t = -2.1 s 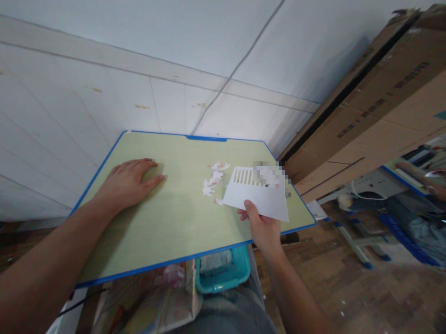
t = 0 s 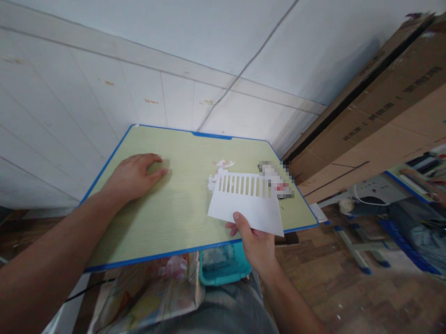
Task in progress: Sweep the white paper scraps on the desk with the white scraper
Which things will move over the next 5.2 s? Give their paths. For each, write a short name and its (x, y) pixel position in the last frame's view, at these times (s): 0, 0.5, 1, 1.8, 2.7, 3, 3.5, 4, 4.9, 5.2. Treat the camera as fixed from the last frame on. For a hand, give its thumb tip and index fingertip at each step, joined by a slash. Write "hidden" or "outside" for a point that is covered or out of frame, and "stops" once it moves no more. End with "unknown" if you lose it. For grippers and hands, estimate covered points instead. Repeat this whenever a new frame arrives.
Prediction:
white slotted plastic scraper: (245, 201) (247, 208) (238, 213) (228, 212) (235, 206) (266, 192) (255, 195) (258, 202) (250, 197) (247, 195)
small white paper scrap: (219, 206) (219, 206) (219, 206) (219, 206) (219, 206) (219, 206) (218, 207) (216, 212) (211, 225) (211, 229)
right hand: (234, 211)/(232, 225) (233, 216)/(231, 233) (228, 222)/(228, 244) (217, 228)/(217, 245) (226, 220)/(224, 235) (252, 199)/(248, 209) (247, 208)/(243, 224) (246, 213)/(243, 230) (242, 213)/(240, 227) (242, 210)/(241, 225)

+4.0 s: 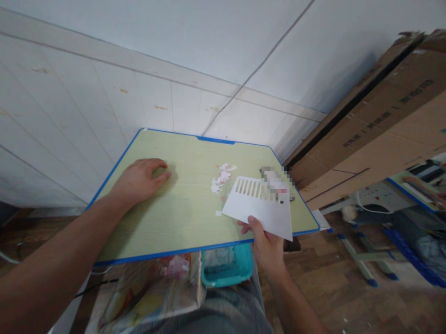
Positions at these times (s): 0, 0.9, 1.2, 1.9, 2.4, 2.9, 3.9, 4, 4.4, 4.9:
white slotted plastic scraper: (259, 205) (252, 199) (249, 197) (245, 201) (247, 203) (246, 205) (255, 190) (256, 191) (254, 191) (248, 192)
small white paper scrap: (219, 213) (214, 225) (214, 230) (219, 239) (221, 241) (225, 246) hidden hidden hidden hidden
small tan paper scrap: (222, 198) (222, 198) (222, 198) (222, 198) (222, 198) (222, 198) (222, 198) (218, 200) (215, 203) (211, 207)
right hand: (248, 215)/(244, 232) (244, 215)/(242, 229) (244, 212)/(243, 226) (243, 218)/(245, 231) (246, 218)/(247, 224) (249, 219)/(251, 224) (245, 200)/(243, 211) (246, 200)/(242, 212) (243, 201)/(238, 213) (240, 204)/(237, 218)

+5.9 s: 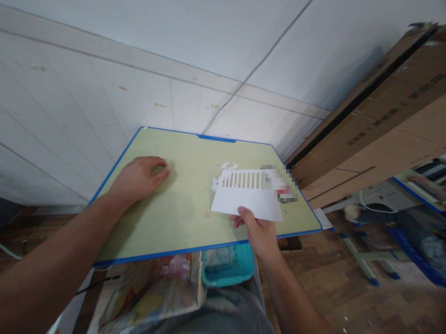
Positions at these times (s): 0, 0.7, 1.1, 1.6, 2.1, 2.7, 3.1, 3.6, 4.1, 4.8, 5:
white slotted plastic scraper: (246, 194) (241, 200) (241, 206) (233, 209) (229, 211) (236, 204) (270, 188) (261, 189) (256, 195) (254, 203) (254, 201)
small tan paper scrap: (208, 214) (202, 227) (198, 233) (192, 238) (186, 244) hidden hidden hidden hidden hidden hidden
small white paper scrap: hidden hidden hidden hidden hidden hidden (229, 195) (226, 199) (220, 209) (216, 223) (217, 228)
right hand: (238, 206)/(235, 215) (232, 215)/(229, 228) (232, 222)/(230, 240) (225, 225)/(225, 244) (219, 227)/(217, 246) (231, 218)/(228, 233) (258, 194)/(256, 205) (250, 198)/(249, 209) (247, 205)/(243, 217) (248, 217)/(245, 233) (248, 216)/(245, 233)

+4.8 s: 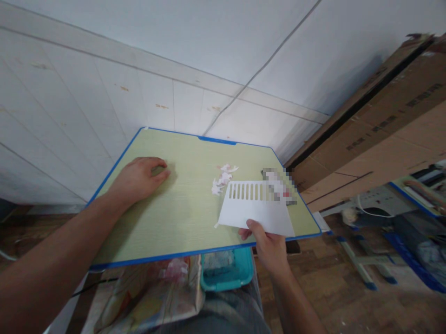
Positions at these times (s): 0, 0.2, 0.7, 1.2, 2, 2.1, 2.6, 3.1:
white slotted plastic scraper: (254, 206) (254, 204) (252, 207) (251, 209) (260, 199) (266, 195) (264, 180) (263, 186)
small white paper scrap: (216, 225) (216, 231) (217, 240) (220, 244) hidden hidden hidden hidden
left hand: (168, 170)/(167, 168) (168, 170)/(167, 168) (168, 170)/(167, 168) (168, 170)/(166, 168) (166, 165)/(164, 164) (163, 164)/(162, 164) (146, 156)/(145, 159) (158, 158)/(158, 158)
right hand: (248, 220)/(245, 237) (248, 219)/(244, 237) (246, 222)/(249, 239) (246, 224)/(249, 240) (256, 210)/(256, 212) (258, 202)/(257, 205) (254, 186)/(252, 194) (252, 193)/(253, 199)

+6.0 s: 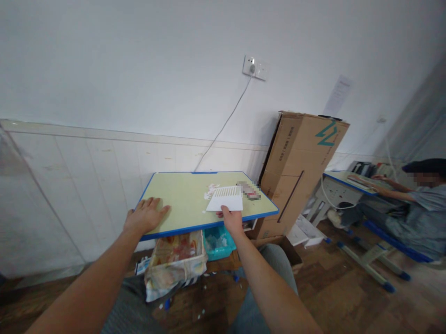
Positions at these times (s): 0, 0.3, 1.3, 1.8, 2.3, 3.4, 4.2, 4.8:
small white paper scrap: (203, 212) (203, 213) (199, 218) (197, 222) hidden hidden (211, 225) hidden
left hand: (166, 207)/(163, 202) (166, 207)/(164, 201) (166, 207)/(160, 200) (166, 206)/(160, 200) (168, 206)/(162, 200) (166, 207)/(160, 201) (177, 233)/(176, 241) unknown
right hand: (220, 205)/(220, 210) (220, 206)/(220, 210) (216, 210)/(217, 212) (215, 211)/(216, 209) (214, 211)/(216, 209) (224, 206)/(226, 206) (227, 209)/(231, 215) (228, 208)/(231, 213)

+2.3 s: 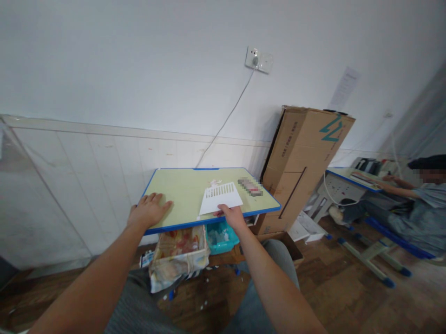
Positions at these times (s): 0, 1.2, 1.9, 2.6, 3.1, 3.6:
white slotted plastic scraper: (220, 198) (227, 194) stops
left hand: (169, 201)/(163, 195) (168, 202)/(162, 196) (179, 228)/(178, 235) unknown
right hand: (216, 206)/(217, 204) (226, 202)/(227, 201) (228, 204)/(232, 210) (229, 203)/(232, 208) (229, 203)/(231, 205) (230, 201)/(232, 201)

